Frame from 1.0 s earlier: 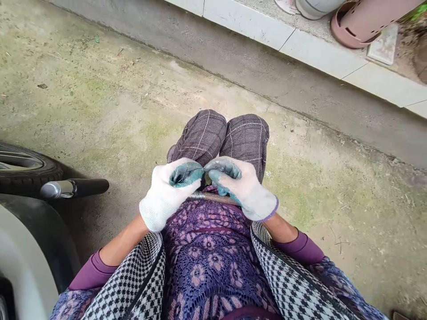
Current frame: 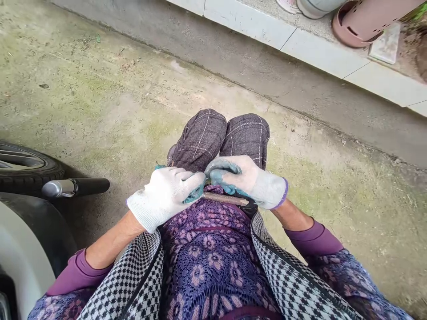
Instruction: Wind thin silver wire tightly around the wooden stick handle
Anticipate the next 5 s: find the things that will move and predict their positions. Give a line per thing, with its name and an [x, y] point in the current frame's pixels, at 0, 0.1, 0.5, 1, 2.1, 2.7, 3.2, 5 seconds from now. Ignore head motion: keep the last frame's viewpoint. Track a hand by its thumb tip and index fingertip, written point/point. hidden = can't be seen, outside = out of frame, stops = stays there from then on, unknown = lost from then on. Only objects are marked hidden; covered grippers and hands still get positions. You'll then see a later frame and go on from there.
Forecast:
left hand: [199, 188]/[198, 186] [199, 186]/[200, 183] [194, 187]/[211, 187] [207, 190]/[206, 193] [214, 176]/[215, 180] [214, 186]/[214, 190] [214, 190]/[213, 199] [203, 194]/[207, 192]
right hand: [212, 177]/[206, 178] [211, 180]/[208, 180] [213, 180]/[220, 190] [216, 190]/[219, 193] [233, 174]/[227, 171] [222, 183]/[224, 182] [223, 189]/[225, 186] [224, 194]/[217, 196]

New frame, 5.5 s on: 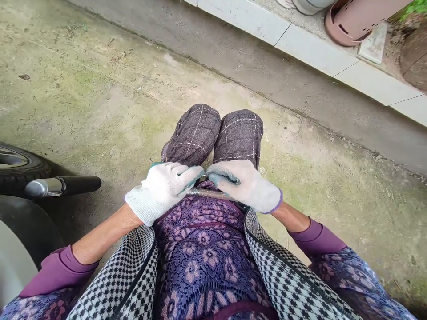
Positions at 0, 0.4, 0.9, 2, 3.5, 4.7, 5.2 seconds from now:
thin silver wire strand: [205, 174] [205, 177] [204, 181] hidden hidden [196, 176] hidden
left hand: [191, 180]/[199, 174] [199, 185]/[203, 190] [198, 188]/[198, 192] [200, 185]/[204, 188] [193, 183]/[206, 169] [190, 183]/[190, 186] [199, 193]/[198, 195]
right hand: [212, 179]/[206, 181] [211, 186]/[210, 186] [216, 184]/[207, 186] [213, 174]/[209, 174] [206, 177]/[209, 176] [206, 183]/[200, 181] [208, 190]/[208, 190]

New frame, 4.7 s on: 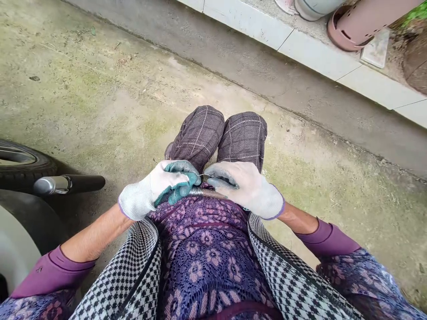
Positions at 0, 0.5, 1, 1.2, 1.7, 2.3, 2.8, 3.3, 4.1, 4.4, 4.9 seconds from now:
wooden stick wrapped with silver wire: [210, 193] [210, 193] [210, 193] [210, 193] [210, 193] [210, 193] [210, 193] [210, 193] [210, 193] [205, 191] [260, 162]
thin silver wire strand: [202, 175] hidden hidden hidden hidden hidden hidden [211, 162] hidden hidden [210, 69]
left hand: [195, 181]/[195, 184] [204, 191]/[203, 193] [205, 196]/[202, 195] [207, 194]/[205, 194] [211, 198]/[203, 196] [204, 191]/[203, 189] [204, 197]/[200, 198] [191, 179]/[187, 178] [175, 135]/[174, 137] [178, 132]/[177, 133] [196, 79]/[198, 82]
right hand: [211, 182]/[205, 180] [213, 189]/[213, 189] [218, 193]/[218, 194] [218, 190]/[217, 190] [227, 185]/[223, 186] [209, 189]/[195, 177] [207, 196]/[210, 195] [235, 159]/[231, 162] unknown

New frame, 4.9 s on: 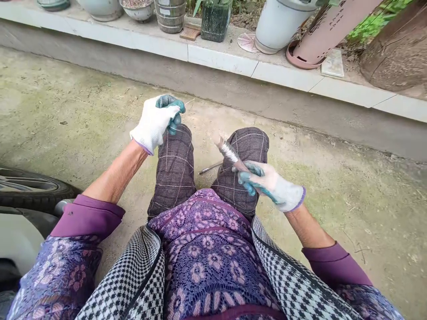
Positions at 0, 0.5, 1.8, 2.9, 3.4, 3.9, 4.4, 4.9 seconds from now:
wooden stick wrapped with silver wire: [237, 163] [271, 102] [191, 88] [166, 59] [183, 74] [198, 79] [193, 81] [200, 93]
right hand: [238, 177]/[237, 174] [263, 110]/[249, 115] [211, 87]/[204, 85] [234, 94]/[238, 97] [225, 85]/[223, 80] [209, 82]/[212, 86] [209, 84]/[210, 90] unknown

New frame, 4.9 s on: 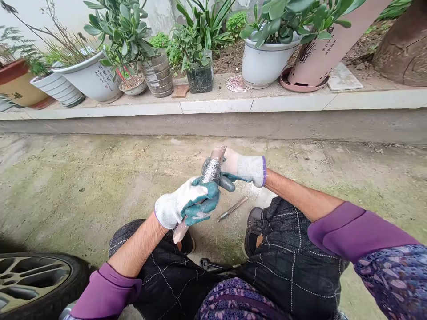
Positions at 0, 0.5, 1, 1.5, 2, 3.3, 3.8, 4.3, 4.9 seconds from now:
wooden stick wrapped with silver wire: [201, 193] [178, 163] [191, 165] [195, 163] hidden [189, 176] [189, 170] [189, 168] [188, 160]
left hand: [215, 186]/[233, 188] [190, 167]/[187, 164] [203, 169]/[203, 164] [206, 172]/[205, 169] unknown

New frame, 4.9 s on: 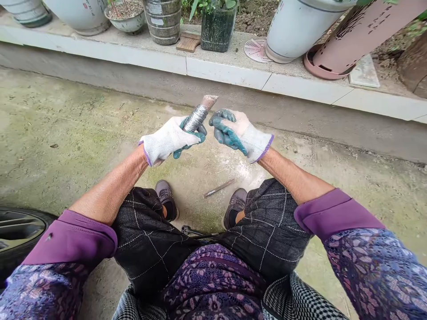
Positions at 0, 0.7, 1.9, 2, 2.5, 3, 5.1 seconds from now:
wooden stick wrapped with silver wire: [189, 127] [181, 116] [184, 109] [185, 110] [185, 120] [170, 127] [196, 156]
left hand: [202, 141]/[204, 136] [199, 123]/[200, 114] [209, 119]/[203, 118] [209, 120]/[203, 119] [206, 127]/[201, 126] [194, 131]/[194, 124] [200, 159]/[201, 159]
right hand: [209, 119]/[211, 124] [208, 130]/[211, 135] [210, 131]/[207, 135] [210, 132]/[207, 137] [207, 130]/[211, 142] [221, 145]/[216, 151] [217, 132]/[216, 137]

